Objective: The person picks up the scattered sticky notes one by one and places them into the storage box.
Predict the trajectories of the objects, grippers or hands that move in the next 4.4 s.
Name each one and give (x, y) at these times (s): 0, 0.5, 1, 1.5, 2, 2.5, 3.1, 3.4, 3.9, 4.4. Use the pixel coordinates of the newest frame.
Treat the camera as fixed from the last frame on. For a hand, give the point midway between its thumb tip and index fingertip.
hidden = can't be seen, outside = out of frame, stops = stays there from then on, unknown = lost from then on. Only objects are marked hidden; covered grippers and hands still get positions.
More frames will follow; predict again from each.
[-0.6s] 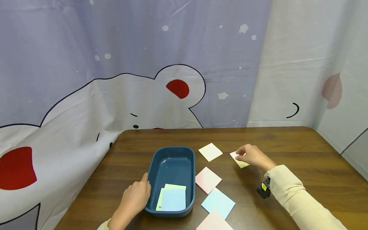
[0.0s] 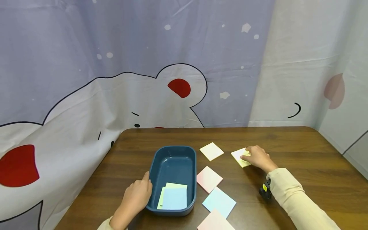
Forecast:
pale yellow sticky note pad: (244, 157) (244, 157) (243, 158) (243, 159) (242, 158) (241, 157) (238, 155) (234, 153) (223, 153) (201, 161)
right hand: (242, 153) (243, 154) (244, 160) (245, 160) (246, 157) (245, 152) (241, 147) (237, 145) (225, 146) (204, 150)

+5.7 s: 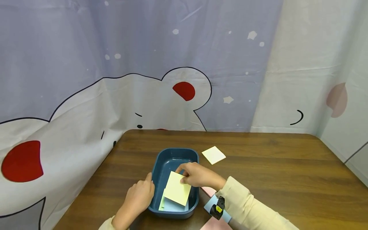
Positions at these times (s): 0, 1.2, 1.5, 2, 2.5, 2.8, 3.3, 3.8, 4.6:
pale yellow sticky note pad: (178, 188) (175, 197) stops
right hand: (178, 176) (175, 187) (176, 189) (177, 189) (182, 192) (184, 191) (182, 189) (179, 182) (196, 199)

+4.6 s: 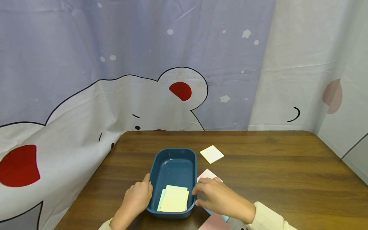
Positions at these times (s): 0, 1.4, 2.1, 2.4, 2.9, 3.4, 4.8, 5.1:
pink sticky note pad: (216, 226) (216, 226) (215, 227) (215, 227) (214, 227) (212, 219) (186, 174) (183, 169)
right hand: (194, 198) (206, 224) outside (211, 229) (211, 220) (208, 206) (187, 162) (184, 159)

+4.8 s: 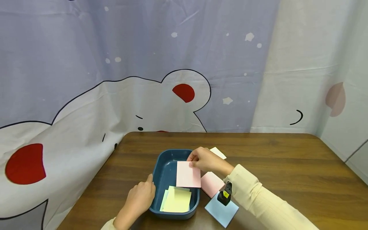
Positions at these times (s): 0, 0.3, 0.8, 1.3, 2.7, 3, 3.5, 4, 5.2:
pink sticky note pad: (189, 174) (186, 169) (181, 168) (179, 174) (181, 178) stops
right hand: (189, 163) (187, 160) (182, 159) (179, 163) (182, 166) (183, 162) (193, 163) (207, 180) (224, 211)

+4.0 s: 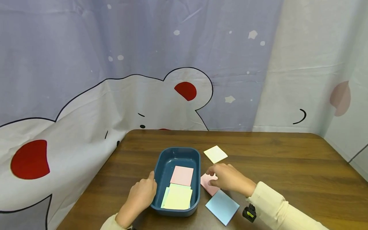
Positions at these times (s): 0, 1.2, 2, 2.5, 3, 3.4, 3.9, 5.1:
light blue sticky note pad: (223, 207) (223, 207) (222, 209) (222, 211) (223, 205) (220, 196) (219, 183) (182, 162)
right hand: (208, 178) (225, 209) (225, 205) (223, 202) (222, 193) (220, 185) (219, 173) (183, 154)

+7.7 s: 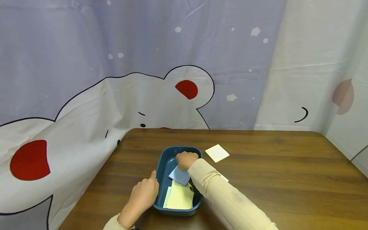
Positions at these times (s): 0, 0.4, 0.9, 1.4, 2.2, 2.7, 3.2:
right hand: (181, 164) (180, 162) (187, 162) (206, 172) (221, 178) (218, 178) (218, 180)

